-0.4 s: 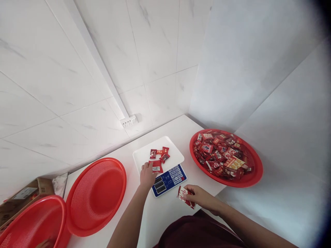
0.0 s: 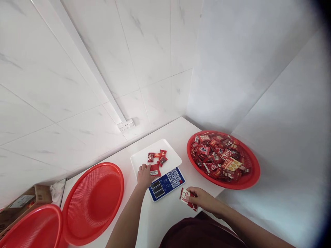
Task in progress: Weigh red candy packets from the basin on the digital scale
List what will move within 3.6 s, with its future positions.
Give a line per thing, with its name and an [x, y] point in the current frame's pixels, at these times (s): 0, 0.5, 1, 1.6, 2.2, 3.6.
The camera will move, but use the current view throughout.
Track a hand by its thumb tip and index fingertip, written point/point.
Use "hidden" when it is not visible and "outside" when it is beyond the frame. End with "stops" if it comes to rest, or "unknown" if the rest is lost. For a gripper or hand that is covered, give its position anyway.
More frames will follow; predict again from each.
large red packet with yellow logo: [154, 171] [151, 170] [166, 190] [155, 203] [141, 202] [149, 200]
red and white candy packet: [188, 198] [202, 179] hidden hidden hidden hidden
small red candy packet: hidden hidden [212, 157] [177, 167] [154, 167] [154, 167]
left hand: [154, 176]/[151, 167] [153, 173]/[147, 167] [163, 186]/[164, 183] [154, 197]/[154, 197] [141, 199]/[142, 198] [150, 197]/[149, 198]
right hand: [185, 200]/[186, 200] [199, 179]/[198, 179] [210, 157]/[210, 156] [181, 163]/[181, 166] [198, 164]/[195, 163] [203, 162]/[201, 160]

